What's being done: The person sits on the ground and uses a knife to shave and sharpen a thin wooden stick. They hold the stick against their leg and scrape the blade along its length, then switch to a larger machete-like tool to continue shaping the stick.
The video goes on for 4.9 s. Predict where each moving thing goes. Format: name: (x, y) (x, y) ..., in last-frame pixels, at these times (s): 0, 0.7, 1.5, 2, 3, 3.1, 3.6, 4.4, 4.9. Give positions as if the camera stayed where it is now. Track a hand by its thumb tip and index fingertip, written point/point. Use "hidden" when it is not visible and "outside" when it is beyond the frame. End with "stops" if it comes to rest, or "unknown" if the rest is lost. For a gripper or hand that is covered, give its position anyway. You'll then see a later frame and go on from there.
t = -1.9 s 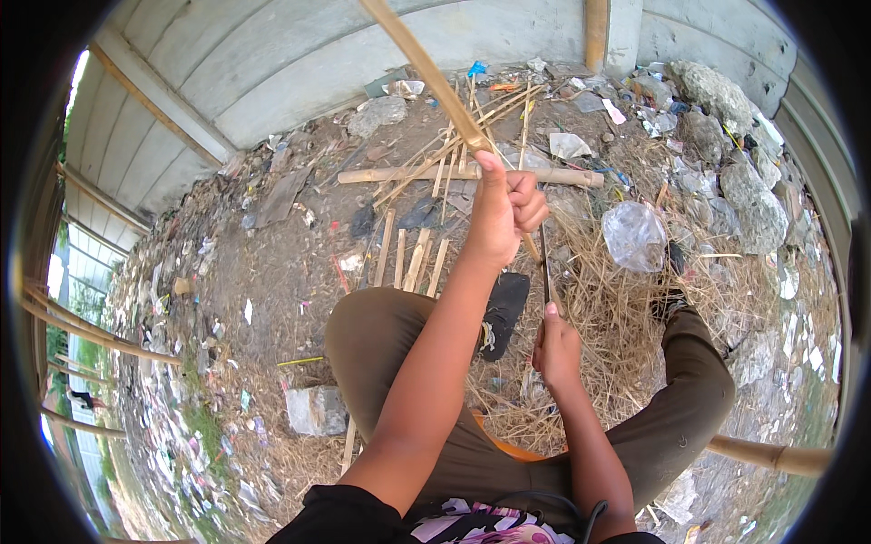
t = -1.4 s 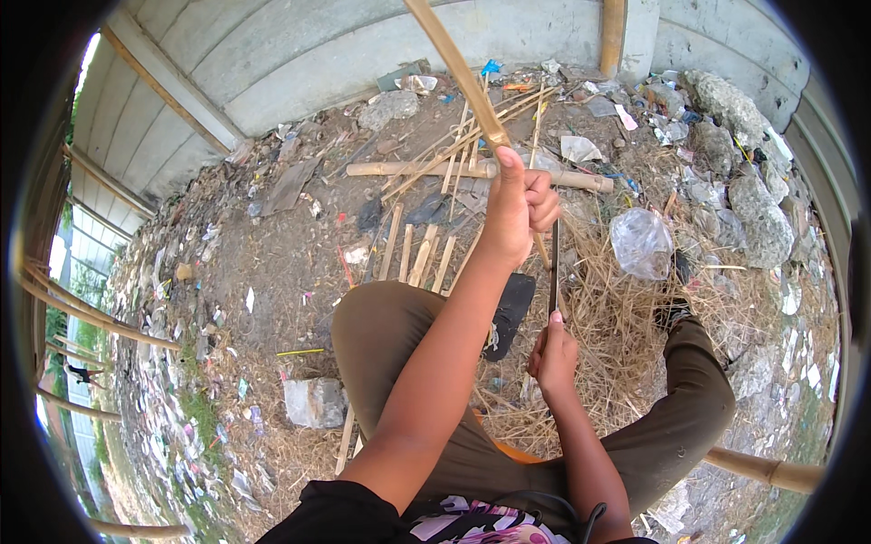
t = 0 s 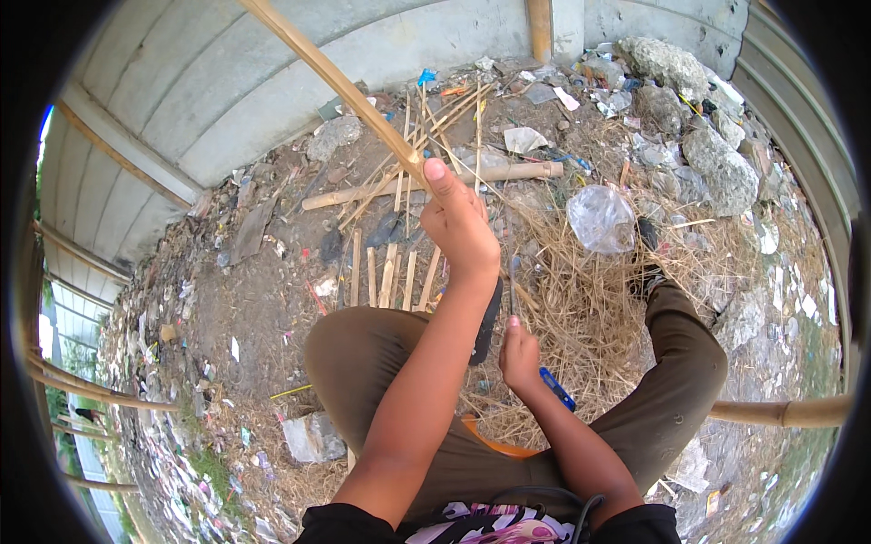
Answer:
long thin bamboo strip: (408, 158) (398, 152) (413, 149) (395, 158) (439, 147) (448, 147) (411, 158) (396, 173) (393, 179)
machete with wooden handle: (514, 299) (515, 299) (515, 265) (538, 311) (521, 274) (512, 266) (526, 320) (514, 281) (511, 311)
left hand: (419, 164)/(455, 218) (405, 157)/(437, 206) (417, 157)/(451, 194) (395, 177)/(444, 208) (425, 164)/(471, 214) (434, 165)/(478, 217) (408, 177)/(457, 224) (384, 182)/(440, 226) unknown
right hand: (514, 319)/(509, 347) (516, 310)/(513, 342) (522, 301)/(516, 334) (525, 327)/(523, 343) (508, 330)/(520, 345) (497, 329)/(512, 348) (503, 332)/(510, 347) (493, 333)/(499, 347) (495, 334)/(499, 345)

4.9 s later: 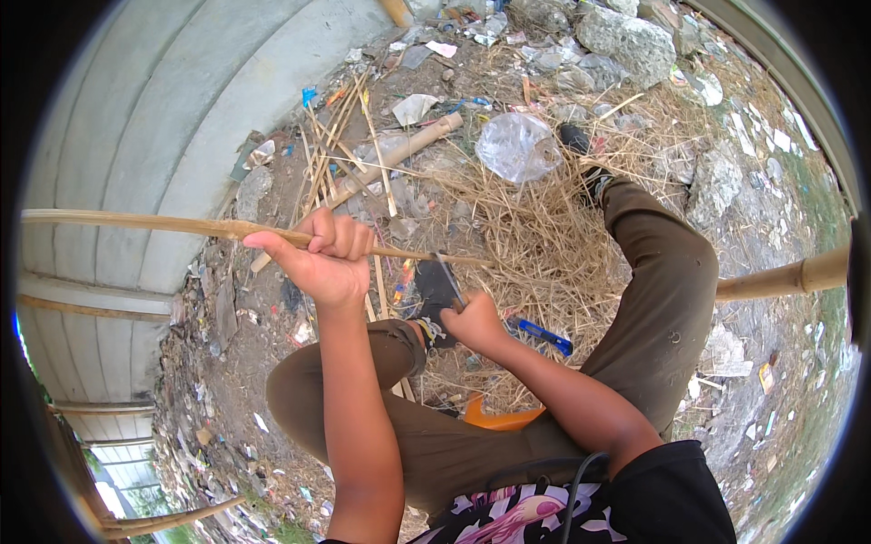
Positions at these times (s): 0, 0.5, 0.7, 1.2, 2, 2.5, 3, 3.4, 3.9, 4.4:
long thin bamboo strip: (252, 236) (258, 238) (260, 241) (253, 220) (286, 193) (302, 180) (274, 197) (216, 236) (280, 396) (375, 350)
machete with wooden handle: (453, 284) (443, 290) (392, 237) (430, 212) (452, 175) (476, 302) (483, 307) (498, 299) (470, 302) (465, 339)
blue utility knife: (544, 336) (544, 336) (544, 336) (544, 336) (544, 336) (544, 336) (544, 336) (544, 336) (544, 336) (505, 338)
right hand: (447, 313)/(458, 321) (446, 321)/(461, 330) (426, 306)/(441, 315) (440, 266)/(461, 285) (481, 272)/(499, 295) (491, 312)/(506, 323) (490, 319)/(503, 324) (523, 332)/(525, 322) (531, 278)/(533, 268) (537, 325)/(536, 316)

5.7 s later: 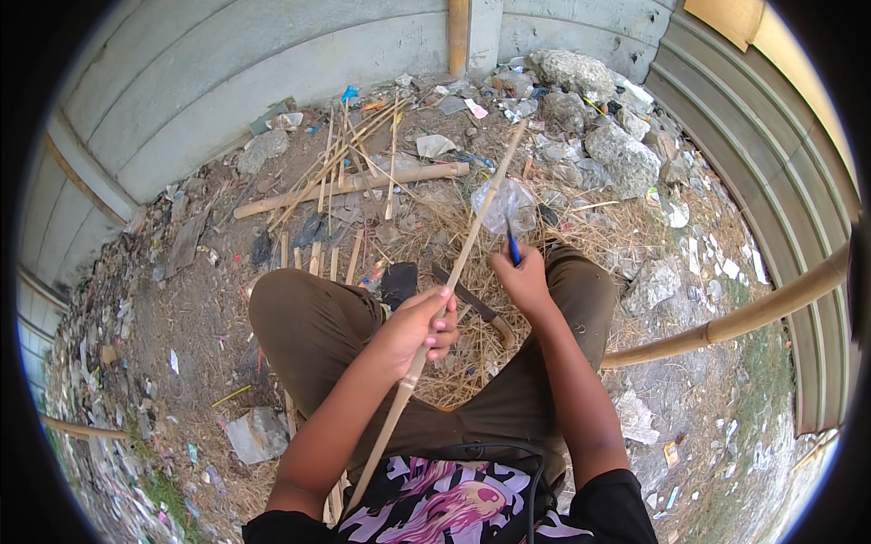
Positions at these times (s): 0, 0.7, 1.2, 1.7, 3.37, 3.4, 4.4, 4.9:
long thin bamboo strip: (456, 272) (452, 288) (466, 296) (496, 340) (475, 341) (475, 340) (449, 376) (463, 360)
blue utility knife: (513, 249) (457, 268) (481, 246) (521, 323) (483, 341) (484, 340) (509, 310) (493, 330)
left hand: (444, 285)/(450, 309) (446, 300)/(444, 329) (458, 332)/(459, 336) (485, 369)/(475, 365) (463, 376)/(452, 378) (462, 377)/(451, 379) (371, 478)/(365, 483) (447, 390)/(448, 409)
right hand: (495, 257)/(496, 263) (471, 274)/(477, 274) (484, 269)/(494, 268) (529, 351)/(546, 352) (495, 362)/(520, 366) (495, 362)/(519, 366) (511, 328)/(529, 347) (498, 352)/(522, 359)

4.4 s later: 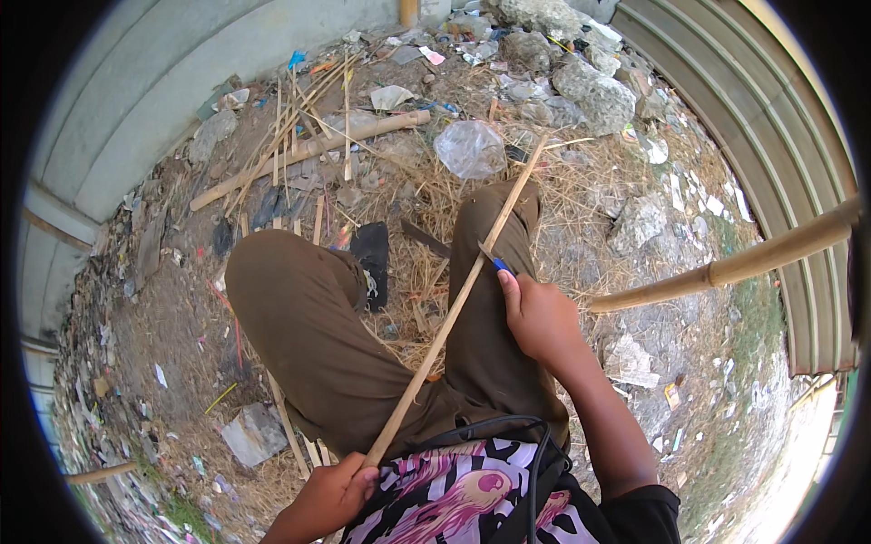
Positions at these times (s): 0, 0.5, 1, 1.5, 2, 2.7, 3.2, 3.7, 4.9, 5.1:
long thin bamboo strip: (438, 343) (451, 325) (462, 297) (447, 323) (431, 347) (442, 338) (478, 282) (480, 282) (447, 323) (446, 322)
blue utility knife: (504, 268) (487, 296) (482, 310) (480, 309) (485, 292) (499, 281) (493, 300) (495, 300) (484, 312) (484, 309)
left hand: (370, 469)/(366, 475) (437, 361)/(442, 382) (446, 325)/(450, 354) (422, 366)/(425, 399) (364, 460)/(370, 483) (363, 442)/(366, 469) (459, 293)/(469, 315) (461, 303)/(456, 333) (409, 378)/(402, 414) (403, 389)/(397, 425)
right hand: (501, 282)/(523, 301) (490, 310)/(517, 314) (485, 322)/(512, 323) (480, 324)/(510, 323) (485, 302)/(514, 309) (498, 295)/(520, 306) (496, 311)/(521, 319) (495, 313)/(522, 319) (480, 323)/(517, 324) (477, 324)/(513, 326)

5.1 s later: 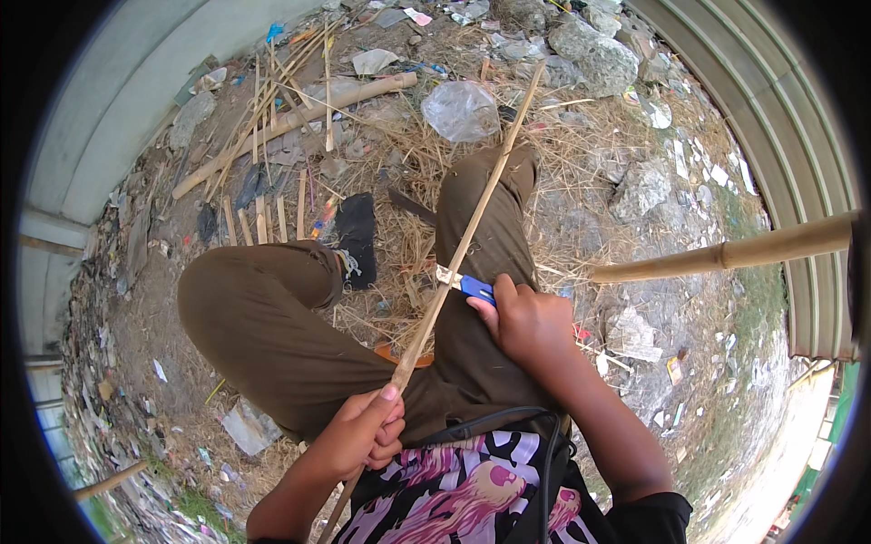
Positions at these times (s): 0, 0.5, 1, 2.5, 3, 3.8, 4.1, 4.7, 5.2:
long thin bamboo strip: (435, 307) (433, 335) (466, 271) (480, 272) (466, 299) (457, 323) (455, 333) (451, 336) (466, 326)
blue utility knife: (478, 288) (503, 266) (529, 252) (518, 264) (514, 262) (524, 258) (531, 259) (527, 266) (547, 272)
left hand: (392, 383)/(387, 422) (344, 478)/(344, 508) (460, 294)/(460, 302) (485, 283)/(472, 302) (468, 320)/(452, 334) (421, 402)/(404, 411) (409, 424)/(393, 430) (388, 447)/(373, 453) (388, 421)/(376, 442)
right hand: (471, 306)/(511, 307) (498, 279)/(528, 292) (523, 264)/(541, 272) (542, 260)/(545, 266) (540, 252)/(541, 260) (546, 258)/(546, 265) (552, 258)/(551, 264) (551, 256)/(552, 261) (549, 282)/(548, 282)

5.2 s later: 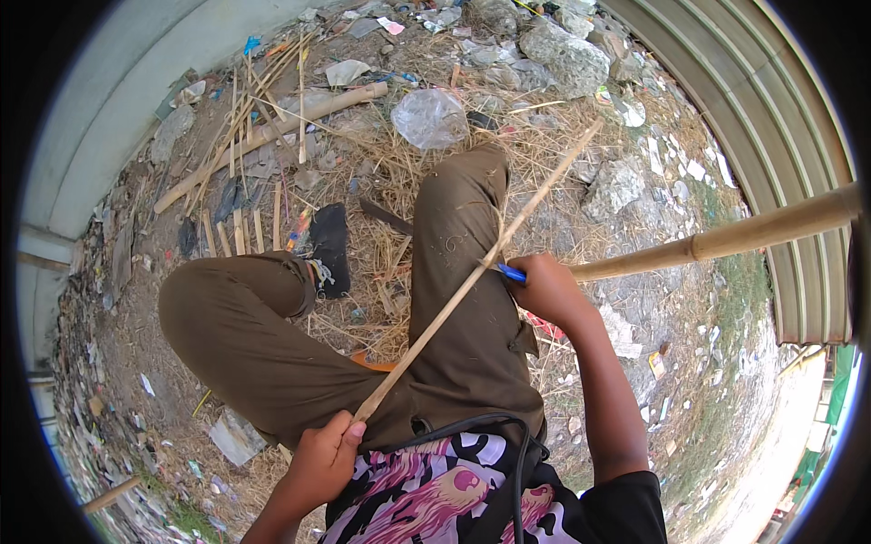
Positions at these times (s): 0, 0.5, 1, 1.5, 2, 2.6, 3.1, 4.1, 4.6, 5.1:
long thin bamboo strip: (431, 329) (433, 323) (440, 287) (448, 262) (448, 267) (429, 302) (407, 339) (427, 297) (416, 328) (418, 323)
blue utility knife: (513, 273) (537, 261) (516, 247) (489, 251) (480, 252) (480, 244) (485, 238) (475, 251) (477, 246) (487, 242)
left hand: (359, 424)/(350, 445) (365, 416)/(359, 441) (421, 327)/(420, 355) (440, 269)/(439, 301) (448, 270)/(443, 303) (419, 322)/(409, 358) (367, 402)/(363, 437) (408, 311)/(399, 351) (379, 382)/(370, 425) (384, 373)/(375, 411)
right hand: (515, 284)/(515, 284) (525, 270)/(540, 287) (506, 254)/(525, 260) (492, 256)/(502, 254) (499, 255)/(502, 256) stops

